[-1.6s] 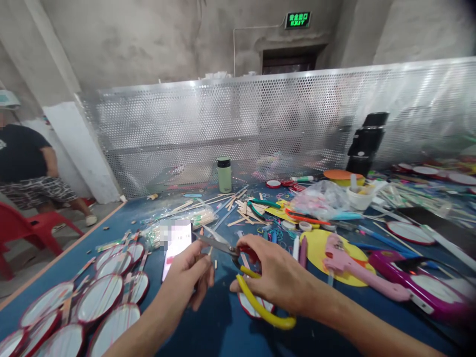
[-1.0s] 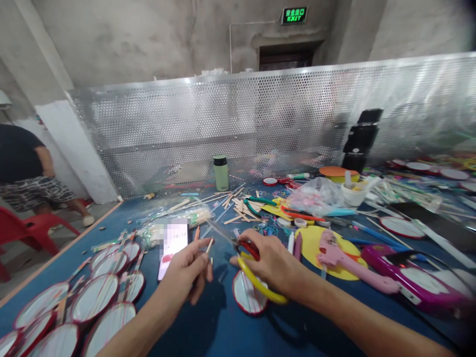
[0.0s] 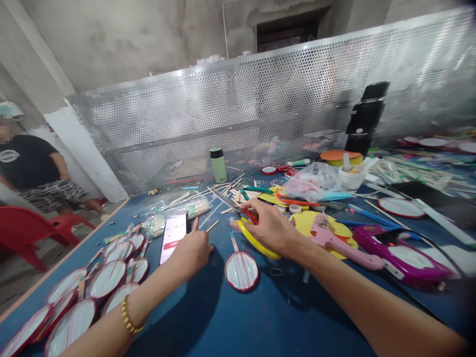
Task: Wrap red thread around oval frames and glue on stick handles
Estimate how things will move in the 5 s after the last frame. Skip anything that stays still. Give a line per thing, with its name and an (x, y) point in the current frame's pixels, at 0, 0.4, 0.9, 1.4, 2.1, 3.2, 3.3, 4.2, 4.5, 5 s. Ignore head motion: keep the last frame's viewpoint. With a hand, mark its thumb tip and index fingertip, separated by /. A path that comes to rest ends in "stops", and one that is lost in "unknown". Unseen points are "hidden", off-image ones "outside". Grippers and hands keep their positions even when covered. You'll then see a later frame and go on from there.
scissors with yellow and red handles: (244, 217) (241, 219) (243, 232) (237, 248) (237, 251) (241, 252) (242, 248) (239, 254) (239, 258) (237, 260)
tiny wooden stick piece: (204, 240) (202, 234) (200, 225) hidden hidden hidden hidden (200, 222) (201, 223) (201, 226)
left hand: (208, 246)/(204, 252) (202, 248)/(205, 253) (196, 233)/(197, 234) (195, 235)/(201, 229) (199, 234)/(201, 227) (215, 257)/(222, 265) (216, 257)/(223, 263) (200, 228)/(200, 232) (200, 230)/(201, 237) (197, 233)/(199, 243)
right hand: (234, 222)/(242, 213) (231, 226)/(239, 216) (223, 235)/(229, 228) (218, 257)/(225, 248) (220, 256)/(228, 248) (223, 256)/(222, 238) (224, 252)/(224, 236) (211, 257)/(221, 256) (215, 256)/(222, 258) (212, 263)/(226, 263)

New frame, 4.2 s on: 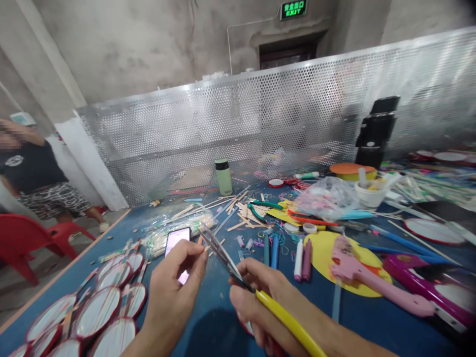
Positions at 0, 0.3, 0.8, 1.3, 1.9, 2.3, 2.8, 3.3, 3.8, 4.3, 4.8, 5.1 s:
scissors with yellow and red handles: (254, 293) (255, 297) (254, 302) (256, 306) (261, 255) (264, 266) (268, 276) (271, 224) (270, 220) (260, 210) (230, 219) (234, 225)
tiny wooden stick piece: (207, 249) (209, 251) (208, 256) (210, 256) (222, 263) (238, 284) (235, 281) (224, 269) hidden hidden hidden hidden
left hand: (207, 255)/(206, 260) (207, 259)/(208, 267) (204, 263)/(206, 277) (206, 266)/(208, 278) (228, 265)/(224, 281) (239, 279)/(233, 303) (241, 282)/(240, 282) (227, 272)/(228, 276) (242, 287)/(237, 298) (235, 284)/(235, 297) (232, 285)/(236, 295) (230, 281)/(237, 289)
right hand: (221, 298)/(231, 292) (226, 296)/(233, 295) (224, 308)/(239, 305) (226, 298)/(244, 321) (238, 267)/(239, 248) (242, 281)/(240, 255) (242, 278)/(231, 274) (274, 231)/(268, 215) (269, 221)/(269, 214) (256, 206)/(261, 202) (225, 216)/(229, 210) (224, 219)/(229, 214)

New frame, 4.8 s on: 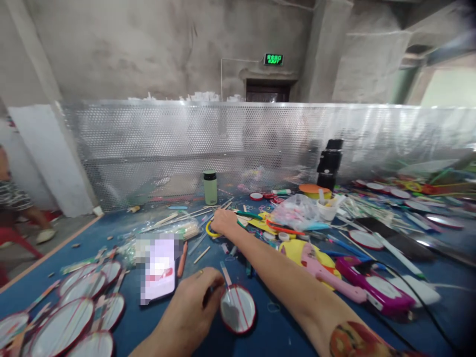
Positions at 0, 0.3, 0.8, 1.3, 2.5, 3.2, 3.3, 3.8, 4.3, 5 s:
red and white oval frame with stick handle: (237, 308) (237, 308) (237, 308) (237, 308) (234, 294) (236, 294) (236, 296) (238, 299) (239, 302) (241, 305)
tiny wooden stick piece: hidden hidden (215, 277) (212, 290) hidden hidden hidden hidden hidden hidden
left hand: (221, 286)/(225, 296) (219, 282)/(225, 290) (212, 276)/(212, 291) (206, 288)/(205, 304) (219, 272)/(216, 294) (220, 286)/(218, 304) (220, 289)/(219, 305) (219, 292)/(221, 308) (220, 294)/(222, 312) (223, 295)/(222, 313)
right hand: (212, 223)/(216, 218) (212, 226)/(217, 222) (244, 260)/(242, 261) (251, 256)/(251, 263) (232, 317)/(228, 262) (246, 277)/(237, 273) (247, 281)/(237, 281) (245, 283)/(237, 286) (241, 284)/(239, 290) (247, 288)/(246, 287)

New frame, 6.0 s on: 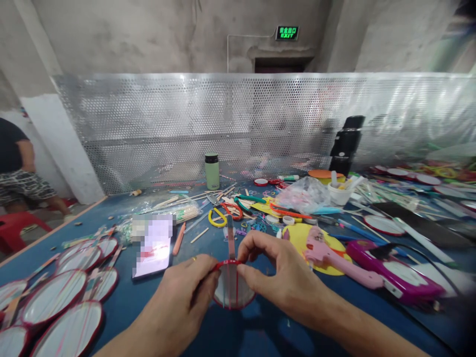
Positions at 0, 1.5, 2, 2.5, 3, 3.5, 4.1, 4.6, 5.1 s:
red and white oval frame with stick handle: (234, 284) (235, 285) (234, 283) (234, 285) (232, 279) (227, 277) (225, 287) (226, 294) (227, 296)
left hand: (215, 271)/(215, 290) (216, 268)/(213, 293) (216, 267)/(209, 295) (215, 269)/(209, 297) (214, 263)/(210, 288) (217, 260)/(219, 266) (215, 262)/(215, 270) (210, 264)/(213, 275) (210, 265)/(214, 274)
right hand: (243, 268)/(241, 266) (241, 264)/(240, 269) (241, 261)/(239, 265) (241, 262)/(238, 269) (241, 250)/(239, 268) (239, 268)/(234, 278) (236, 275)/(233, 286) (232, 275)/(234, 288) (232, 273)/(233, 289)

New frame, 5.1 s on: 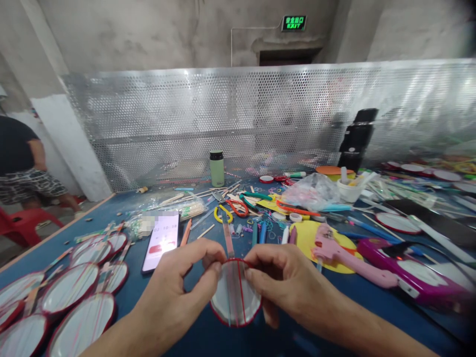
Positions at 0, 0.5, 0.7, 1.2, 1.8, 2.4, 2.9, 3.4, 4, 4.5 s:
red and white oval frame with stick handle: (236, 293) (236, 294) (236, 294) (236, 291) (239, 278) (237, 299) (210, 291) (219, 286) (248, 305) (250, 323)
left hand: (218, 262)/(223, 271) (207, 264)/(229, 276) (209, 264)/(230, 278) (213, 265)/(231, 270) (232, 262)/(228, 284) (239, 269)/(238, 292) (231, 264)/(250, 287) (240, 272)/(255, 300) (233, 275)/(235, 280) (231, 289)/(236, 297)
right hand: (240, 270)/(242, 285) (240, 271)/(241, 286) (241, 271)/(242, 286) (239, 267)/(242, 283) (244, 261)/(247, 275) (245, 247)/(243, 249) (241, 264)/(226, 253) (238, 278)/(234, 279) (245, 281)/(248, 296) (251, 291)/(255, 300)

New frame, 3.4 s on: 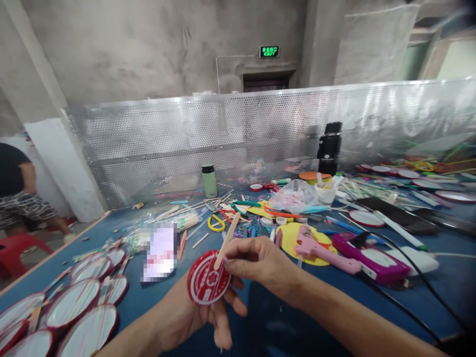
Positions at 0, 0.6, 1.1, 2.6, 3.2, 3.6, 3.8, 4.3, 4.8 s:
red and white oval frame with stick handle: (209, 278) (237, 298) (240, 314) stops
pink hot glue gun: (315, 248) (315, 248) (315, 248) (313, 248) (314, 238) (277, 219) (258, 226) (257, 234) (256, 239)
left hand: (228, 267)/(241, 292) (225, 274)/(227, 280) (223, 287)/(229, 295) (212, 262)/(211, 276) (190, 236)/(189, 249) (198, 245)/(196, 259) (199, 248)/(195, 262) (205, 267)/(209, 268) (205, 268)/(207, 271)
right hand: (223, 268)/(222, 273) (234, 277)/(238, 292) (240, 287)/(244, 295) (319, 254)/(315, 235) (319, 243)/(314, 227) (275, 236)/(283, 244) (255, 239)/(261, 245) (254, 243)/(261, 257) (253, 248)/(261, 260)

